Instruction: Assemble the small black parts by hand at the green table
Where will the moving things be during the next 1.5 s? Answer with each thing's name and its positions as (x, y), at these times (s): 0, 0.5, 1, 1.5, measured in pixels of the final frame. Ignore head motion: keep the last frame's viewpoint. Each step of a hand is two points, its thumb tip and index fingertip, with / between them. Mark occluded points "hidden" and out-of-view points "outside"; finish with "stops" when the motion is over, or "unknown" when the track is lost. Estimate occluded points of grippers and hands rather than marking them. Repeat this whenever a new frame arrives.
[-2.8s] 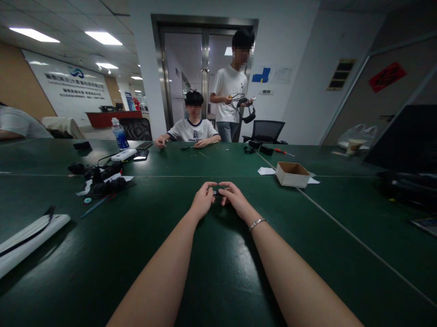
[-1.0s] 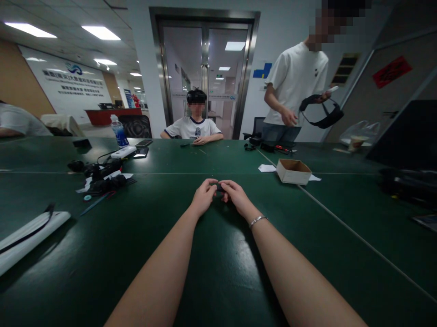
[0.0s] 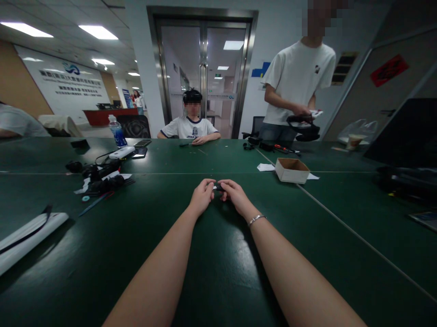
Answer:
right hand: (220, 184)/(218, 183) (212, 197)/(214, 194) stops

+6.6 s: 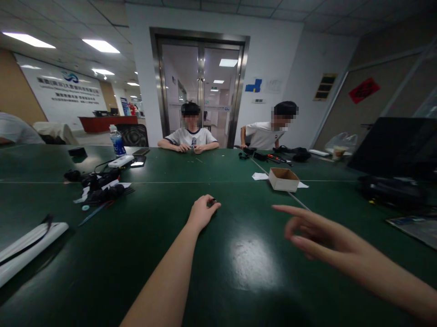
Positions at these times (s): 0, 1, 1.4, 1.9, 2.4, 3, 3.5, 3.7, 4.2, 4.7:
small black part with metal screw: (211, 203) (212, 195) stops
left hand: (220, 204)/(217, 203) (213, 188)/(208, 196) (216, 196)/(210, 195) (214, 191)/(210, 194) (215, 192)/(211, 195) (214, 191)/(211, 195) (212, 191)/(211, 197) (211, 191)/(210, 197) (212, 190)/(210, 197) (209, 190)/(210, 199)
right hand: (295, 236)/(281, 211) (214, 195)/(212, 191) (217, 194)/(214, 190) (217, 192)/(215, 189) (216, 192)/(214, 189) (215, 194)/(214, 190) stops

